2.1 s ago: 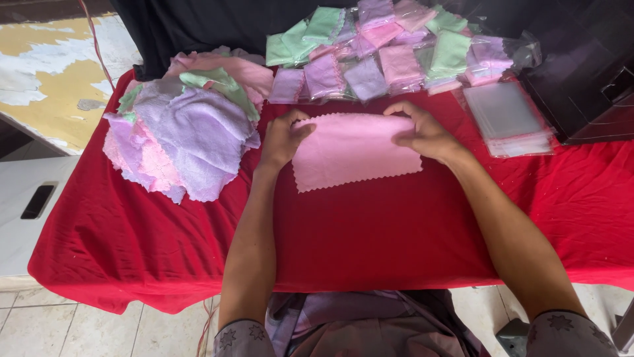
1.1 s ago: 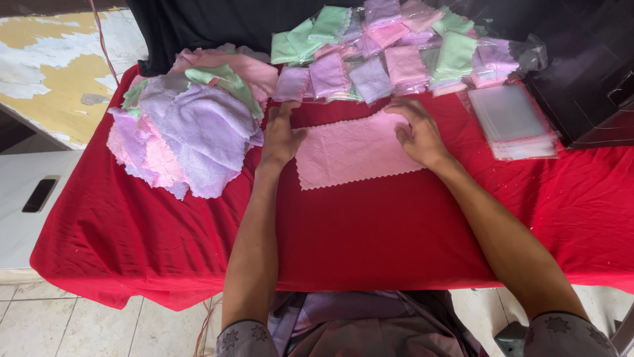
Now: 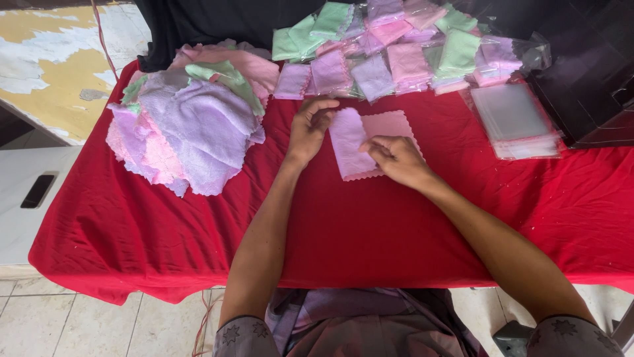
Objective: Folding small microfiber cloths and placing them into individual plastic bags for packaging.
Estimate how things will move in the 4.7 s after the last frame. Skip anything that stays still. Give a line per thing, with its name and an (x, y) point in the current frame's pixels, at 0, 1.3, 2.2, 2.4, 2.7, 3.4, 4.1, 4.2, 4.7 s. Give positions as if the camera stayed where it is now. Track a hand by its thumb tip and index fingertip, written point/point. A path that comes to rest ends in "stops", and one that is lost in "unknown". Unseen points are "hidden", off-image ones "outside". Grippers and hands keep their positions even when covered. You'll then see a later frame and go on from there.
pink and lilac microfiber cloth: (372, 144) (379, 145) (377, 145) (376, 145) (362, 144) (354, 144) (361, 148) (362, 148) (356, 147)
left hand: (329, 114)/(336, 102) (342, 137)/(352, 131) (362, 156)/(357, 128) (361, 148)/(358, 123) (346, 122)/(346, 112) (334, 124)/(332, 110) (363, 136)/(366, 124) (358, 135)/(358, 116) (349, 130)/(325, 121)
right hand: (370, 148)/(362, 152) (348, 192)/(331, 168) (398, 157)/(411, 126) (400, 148)/(403, 129) (378, 155)/(378, 123) (349, 177)/(347, 180) (352, 213)/(331, 180) (362, 221)/(332, 187) (387, 148)/(375, 135)

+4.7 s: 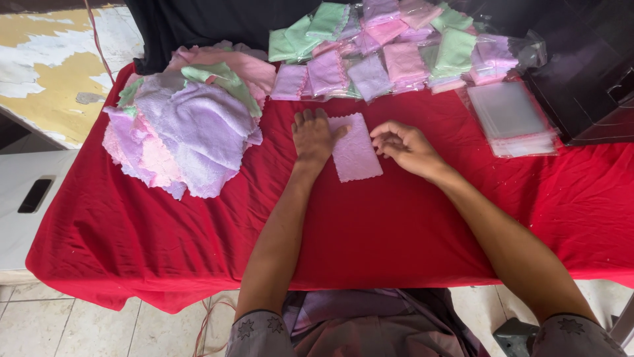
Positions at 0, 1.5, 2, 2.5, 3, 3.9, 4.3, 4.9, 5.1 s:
pink and lilac microfiber cloth: (354, 147) (362, 156) stops
clear plastic bag: (506, 111) (506, 111) (506, 111) (506, 111) (506, 111) (459, 102) (379, 127) (373, 120) (367, 111)
left hand: (347, 129)/(322, 121) (345, 161)/(354, 150) (342, 163)/(353, 163) (357, 150)/(350, 130) (351, 140)/(344, 121) (353, 128)/(339, 101) (364, 132)/(356, 131) (357, 121)/(348, 114) (344, 109)/(316, 91)
right hand: (384, 147)/(373, 134) (371, 151)/(368, 145) (383, 154)/(368, 157) (360, 156)/(355, 135) (386, 135)/(384, 110) (458, 103)/(451, 78) (401, 129)/(400, 131) (397, 120)/(382, 119) (389, 128)/(375, 115)

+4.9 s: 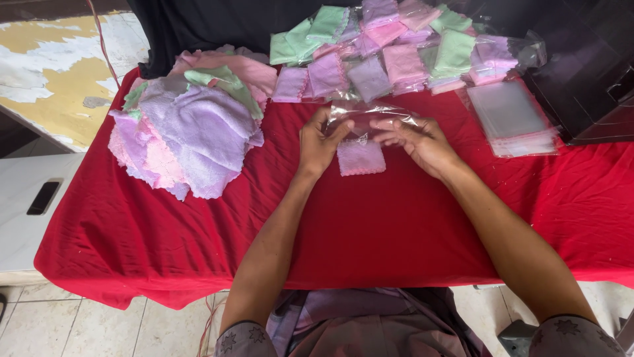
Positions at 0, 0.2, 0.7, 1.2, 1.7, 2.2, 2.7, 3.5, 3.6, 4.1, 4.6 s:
pink and lilac microfiber cloth: (361, 158) (361, 158) (361, 158) (359, 159) (377, 145) (367, 142) (369, 141) (368, 143) (364, 146) (369, 146) (372, 142)
clear plastic bag: (371, 121) (365, 112) (339, 125) (323, 121) (320, 125) (319, 124) (329, 122) (328, 107) (326, 100) (339, 96) (339, 100)
left hand: (356, 122)/(347, 115) (341, 110)/(315, 93) (326, 107)/(318, 96) (294, 95)/(291, 87) (299, 94)/(290, 83) (319, 108)/(301, 87) (324, 114)/(301, 87) (339, 113)/(345, 90) (341, 115)/(344, 88) (352, 123)/(360, 98) (349, 118)/(355, 92)
right hand: (395, 120)/(381, 120) (386, 128)/(372, 115) (354, 169)/(339, 134) (366, 158)/(369, 144) (387, 138)/(391, 113) (379, 136)/(388, 119) (380, 134)/(388, 114) (378, 135)/(391, 116) (374, 139)/(387, 118) (378, 137)/(391, 113) (380, 132)/(394, 108)

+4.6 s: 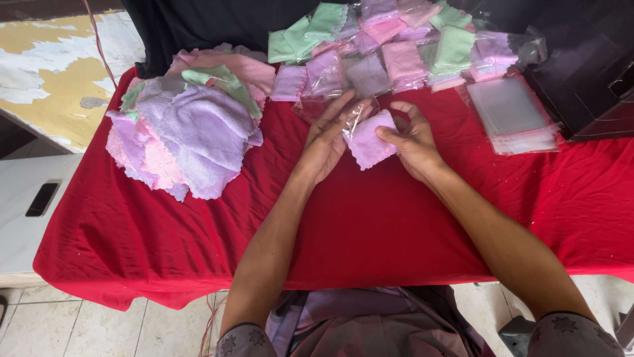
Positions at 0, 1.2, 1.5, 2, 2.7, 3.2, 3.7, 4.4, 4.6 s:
pink and lilac microfiber cloth: (371, 140) (367, 155) (366, 158) (367, 146) (359, 138) (349, 139) (348, 139) (359, 128) (357, 129)
clear plastic bag: (337, 97) (352, 108) (356, 122) (346, 115) (340, 99) (335, 105) (335, 104) (350, 113) (347, 115)
left hand: (347, 116)/(352, 90) (365, 139)/(367, 105) (375, 148)/(377, 110) (363, 135)/(356, 105) (340, 103)/(361, 92) (304, 98)/(345, 88) (298, 97)/(341, 84) (293, 96)/(344, 86) (323, 112)/(347, 110)
right hand: (378, 129)/(393, 105) (367, 142)/(385, 108) (363, 151)/(381, 112) (370, 129)/(390, 109) (365, 143)/(357, 127) (359, 148)/(347, 139) (359, 147)/(346, 136) (376, 130)/(365, 118) (374, 138)/(364, 130)

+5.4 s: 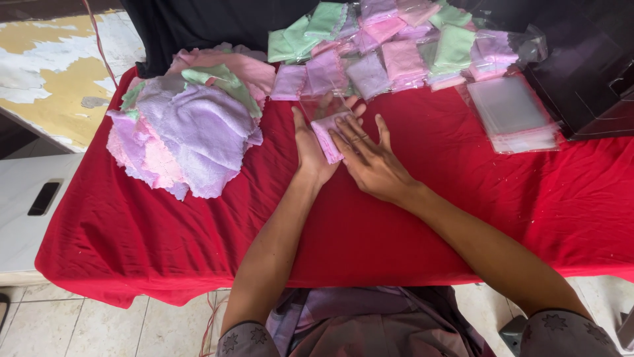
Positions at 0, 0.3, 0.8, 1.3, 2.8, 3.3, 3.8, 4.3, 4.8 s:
pink and lilac microfiber cloth: (333, 136) (331, 134) (334, 136) (342, 125) (334, 131) (336, 125) (335, 124) (339, 124) (337, 135)
clear plastic bag: (328, 120) (327, 120) (326, 123) (338, 116) (329, 123) (333, 123) (334, 124) (340, 128) (343, 140)
left hand: (292, 105)/(336, 92) (296, 107)/(339, 94) (292, 109)/(335, 95) (314, 103)/(362, 104) (311, 99)/(339, 92) (311, 100)/(346, 93) (304, 98)/(351, 94) (304, 108)/(357, 97) (321, 104)/(340, 119)
right hand: (343, 159)/(331, 135) (336, 170)/(328, 131) (336, 174)/(326, 137) (346, 161)/(334, 124) (336, 169)/(320, 137) (341, 166)/(328, 130) (341, 164)/(326, 130) (345, 164)/(331, 130) (348, 172)/(328, 147)

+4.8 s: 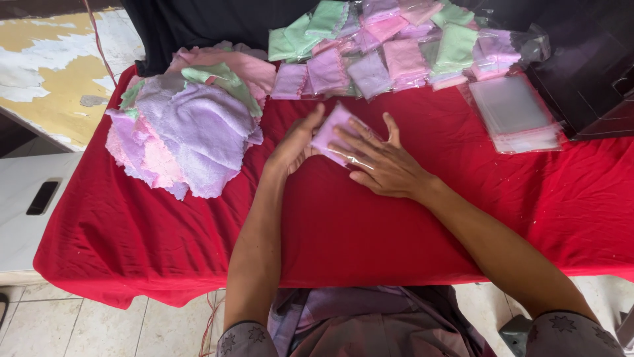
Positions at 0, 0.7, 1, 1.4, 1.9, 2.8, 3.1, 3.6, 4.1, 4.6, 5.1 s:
pink and lilac microfiber cloth: (339, 135) (320, 108) (337, 111) (347, 117) (361, 132) (360, 128) (432, 75) (495, 1) (501, 28) stops
clear plastic bag: (345, 140) (336, 104) (352, 103) (358, 104) (357, 118) (359, 120) (439, 73) (501, 0) (503, 28) stops
left hand: (323, 104)/(342, 119) (298, 100)/(310, 106) (328, 104)/(328, 108) (328, 104)/(331, 113) (347, 112)/(345, 120) (337, 111)/(338, 120) (333, 120)/(335, 125) (341, 133)/(341, 135) (339, 137)/(338, 138) (282, 109)/(282, 101) (188, 87)/(184, 94)
right hand: (349, 172)/(329, 147) (358, 155)/(344, 128) (354, 157)/(346, 120) (366, 141)/(359, 109) (372, 130)/(379, 104) (381, 125)/(377, 116) (452, 74)/(455, 75) (505, 12)/outside (483, 87)/(471, 80) (440, 112)/(434, 109) (441, 114)/(436, 111)

